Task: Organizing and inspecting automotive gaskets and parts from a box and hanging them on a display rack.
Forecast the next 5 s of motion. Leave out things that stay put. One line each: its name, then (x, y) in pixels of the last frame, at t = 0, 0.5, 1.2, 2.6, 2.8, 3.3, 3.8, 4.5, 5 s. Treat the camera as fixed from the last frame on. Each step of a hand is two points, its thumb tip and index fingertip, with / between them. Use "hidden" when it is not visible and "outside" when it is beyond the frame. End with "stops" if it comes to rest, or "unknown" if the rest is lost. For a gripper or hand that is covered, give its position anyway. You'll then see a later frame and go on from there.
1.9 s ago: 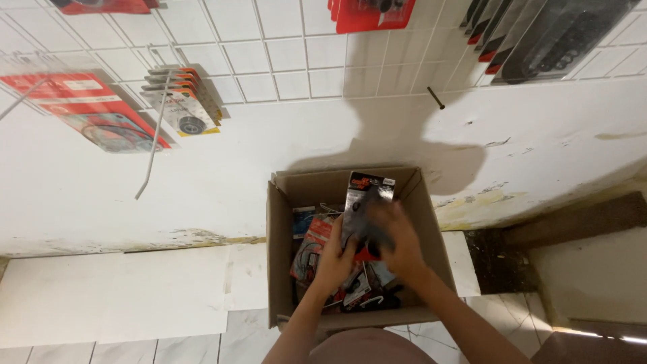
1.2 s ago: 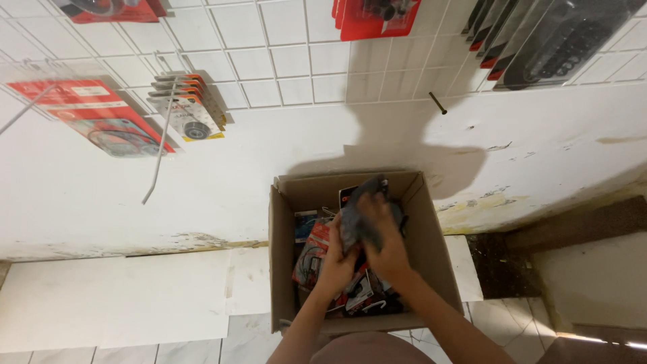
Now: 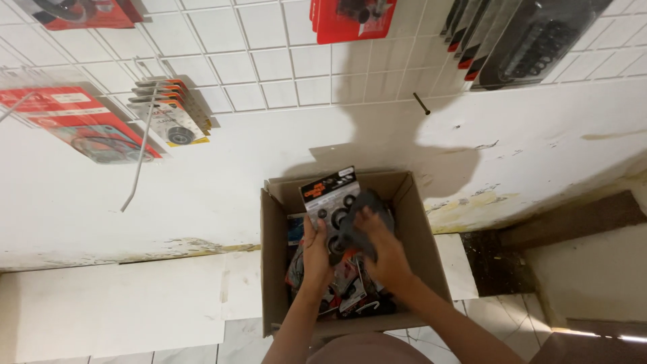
black and orange oil seal kit package: (337, 213) (337, 215) (325, 211) (342, 214) (332, 217) (326, 235) (321, 220) (348, 219) (336, 217)
dark gray cleaning cloth: (364, 222) (358, 238) (357, 244) (384, 212) (358, 227) (336, 232) (318, 236) (362, 187) (344, 204)
left hand: (314, 219)/(307, 214) (320, 218)/(306, 211) (310, 224)/(302, 215) (326, 212)/(301, 192) (336, 214)/(324, 191) (311, 228)/(331, 223) (298, 217)/(326, 222) (342, 210)/(367, 203) (323, 207)/(351, 200)
right hand: (366, 247)/(356, 219) (360, 261)/(351, 234) (360, 269)/(348, 245) (363, 223)/(368, 224) (348, 238)/(353, 242) (329, 259)/(328, 226) (312, 269)/(307, 232) (354, 203)/(357, 186) (335, 229)/(351, 188)

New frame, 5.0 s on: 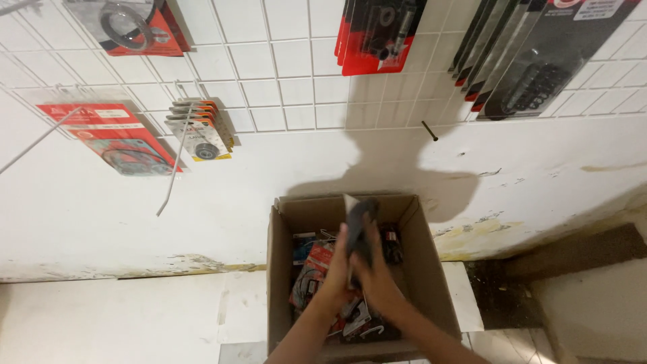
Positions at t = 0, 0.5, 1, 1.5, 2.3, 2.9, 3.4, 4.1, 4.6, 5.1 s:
black and orange oil seal kit package: (352, 241) (344, 245) (345, 242) (354, 249) (348, 242) (363, 244) (359, 231) (342, 226) (335, 228) (349, 240)
dark gray cleaning cloth: (361, 229) (337, 265) (345, 239) (357, 228) (349, 240) (369, 218) (380, 260) (393, 262) (415, 246) (357, 256)
left hand: (341, 230)/(366, 225) (320, 225)/(348, 235) (324, 228)/(346, 229) (337, 236)/(358, 236) (330, 230)/(349, 227) (351, 225)/(370, 230) (347, 241)/(338, 215) (325, 242)/(328, 238) (320, 240)/(318, 238) (343, 263)/(339, 243)
right hand: (352, 253)/(368, 214) (328, 306)/(318, 272) (343, 275)/(335, 244) (344, 252)/(343, 219) (340, 271)/(347, 232) (358, 218)/(379, 202) (372, 261)/(369, 254) (407, 261)/(400, 253) (433, 229)/(425, 232) (380, 275)/(373, 255)

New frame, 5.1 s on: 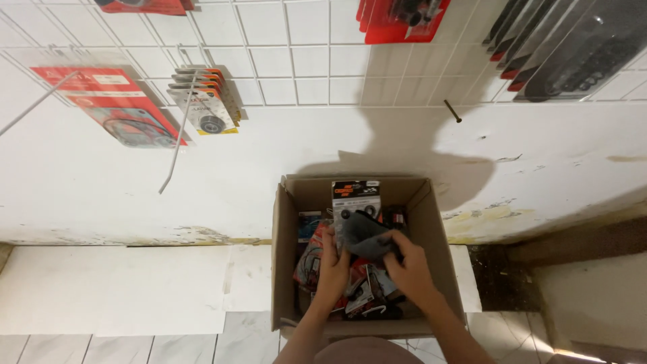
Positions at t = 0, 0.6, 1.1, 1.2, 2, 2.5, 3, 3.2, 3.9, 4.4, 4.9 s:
black and orange oil seal kit package: (357, 220) (371, 232) (374, 236) (372, 234) (373, 230) (368, 244) (364, 243) (363, 244) (360, 223) (353, 214) (352, 215)
dark gray cleaning cloth: (365, 237) (375, 234) (392, 214) (364, 228) (360, 228) (388, 213) (370, 211) (372, 207) (395, 202) (385, 214) (377, 225)
left hand: (350, 244)/(346, 223) (359, 252)/(350, 230) (367, 256)/(360, 229) (360, 263)/(339, 228) (358, 259)/(357, 224) (355, 263)/(349, 217) (356, 253)/(362, 205) (356, 253)/(355, 204) (348, 241)/(353, 197) (331, 213)/(330, 199) (331, 217)/(344, 214)
right hand: (388, 257)/(382, 237) (377, 251)/(371, 228) (387, 224)/(397, 203) (361, 247)/(366, 221) (360, 246)/(362, 223) (386, 228)/(385, 209) (380, 224)/(368, 215) (377, 219)/(361, 210) (399, 209)/(386, 197) (386, 232)/(379, 214) (379, 250)/(368, 226)

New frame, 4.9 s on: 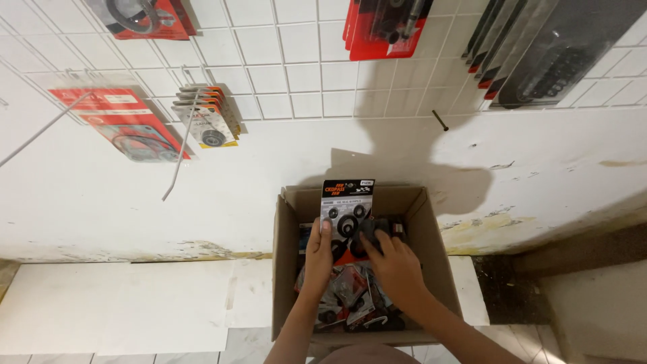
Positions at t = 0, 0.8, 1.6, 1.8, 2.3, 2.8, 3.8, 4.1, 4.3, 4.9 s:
black and orange oil seal kit package: (347, 222) (351, 218) (349, 209) (347, 212) (346, 221) (349, 227) (345, 236) (361, 241) (359, 235) (362, 229)
dark gray cleaning cloth: (372, 233) (373, 248) (365, 254) (367, 257) (354, 247) (381, 244) (368, 240) (375, 212) (357, 221) (365, 204)
left hand: (326, 224)/(339, 222) (337, 237)/(329, 229) (329, 228)/(347, 217) (334, 234)/(334, 231) (339, 238)/(347, 226) (338, 228)/(327, 223) (327, 241)/(336, 233) (343, 248)/(344, 237) (345, 244)/(347, 236) (351, 239)/(352, 229)
right hand: (375, 257)/(363, 233) (375, 271)/(370, 250) (367, 275)/(360, 254) (368, 272)/(363, 254) (360, 268)/(353, 249) (384, 232)/(379, 217) (369, 265)/(362, 239) (375, 225)/(370, 208) (362, 237)/(359, 230) (362, 220)/(358, 202)

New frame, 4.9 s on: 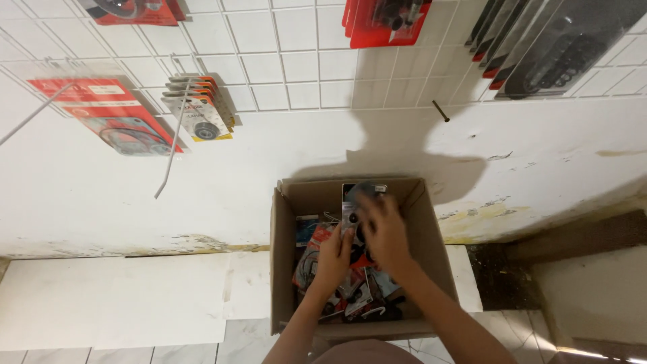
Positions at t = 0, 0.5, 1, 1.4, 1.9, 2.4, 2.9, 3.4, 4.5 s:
black and orange oil seal kit package: (361, 222) (358, 222) (348, 216) (345, 213) (358, 214) (363, 225) (349, 217) (335, 219) (346, 220)
dark gray cleaning cloth: (364, 197) (353, 200) (352, 208) (370, 216) (352, 223) (359, 203) (385, 205) (363, 230) (342, 201)
left hand: (350, 232)/(351, 222) (340, 227)/(340, 214) (331, 213)/(329, 209) (324, 214)/(323, 215) (340, 221)/(344, 211) (346, 228)/(345, 221) (328, 221)/(325, 212) (338, 231)/(320, 207) (320, 212)/(346, 208)
right hand: (361, 214)/(357, 195) (365, 216)/(350, 202) (364, 220)/(346, 210) (370, 229)/(361, 212) (347, 244)/(342, 220) (362, 215)/(362, 196) (388, 188)/(392, 180) (352, 242)/(359, 217) (336, 220)/(333, 200)

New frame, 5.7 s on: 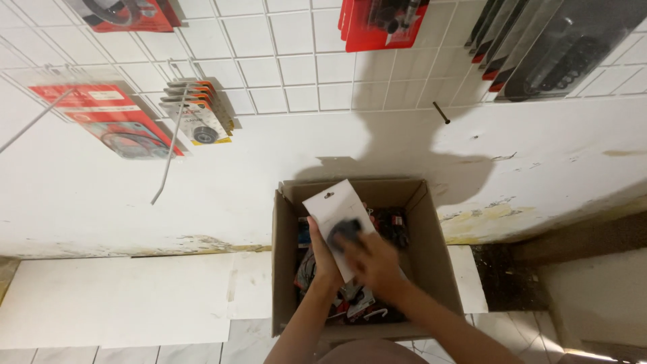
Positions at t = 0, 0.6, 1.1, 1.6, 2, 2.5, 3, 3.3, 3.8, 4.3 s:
black and orange oil seal kit package: (343, 229) (355, 233) (353, 240) (349, 234) (351, 236) (350, 235) (346, 226) (351, 221) (358, 218) (375, 224)
dark gray cleaning cloth: (346, 235) (343, 217) (346, 200) (374, 197) (373, 194) (355, 204) (362, 225) (367, 237) (413, 222) (381, 204)
left hand: (305, 205)/(335, 208) (324, 208)/(352, 210) (322, 214)/(356, 216) (310, 222)/(337, 218) (312, 222)/(339, 219) (316, 216)/(349, 213) (325, 216)/(343, 213) (355, 221)/(335, 193) (343, 226)/(342, 211) (364, 242)/(354, 220)
right hand: (348, 260)/(339, 237) (338, 238)/(333, 218) (342, 221)/(341, 209) (369, 208)/(364, 190) (369, 204)/(365, 185) (350, 224)/(346, 204) (358, 239)/(351, 218) (350, 260)/(364, 218) (410, 213)/(420, 201) (381, 224)/(375, 210)

